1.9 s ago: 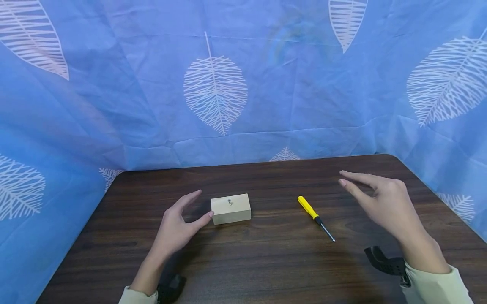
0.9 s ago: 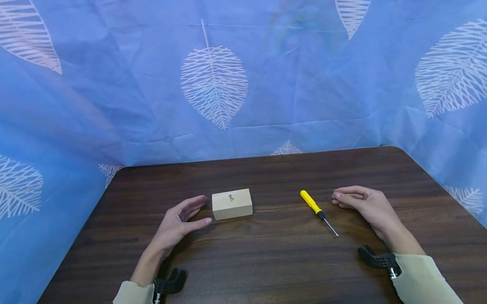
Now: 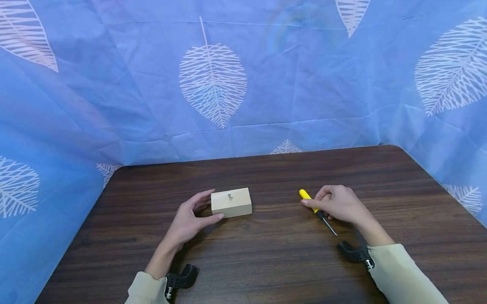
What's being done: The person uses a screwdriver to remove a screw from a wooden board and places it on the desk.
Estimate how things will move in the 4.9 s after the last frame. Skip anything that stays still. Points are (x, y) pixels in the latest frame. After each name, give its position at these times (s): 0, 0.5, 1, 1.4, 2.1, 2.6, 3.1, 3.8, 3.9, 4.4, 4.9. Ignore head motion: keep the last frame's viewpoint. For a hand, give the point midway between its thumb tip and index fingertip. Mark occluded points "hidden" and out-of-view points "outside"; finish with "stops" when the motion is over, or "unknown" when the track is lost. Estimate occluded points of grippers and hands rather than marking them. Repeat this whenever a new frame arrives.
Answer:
yellow-handled screwdriver: (316, 210) (314, 206) (307, 185) (278, 167) (260, 159) (239, 168) (232, 174) stops
right hand: (316, 205) (315, 202) (312, 182) (284, 166) (264, 158) (244, 168) (236, 174) (228, 174) (228, 175) (228, 180) (230, 179)

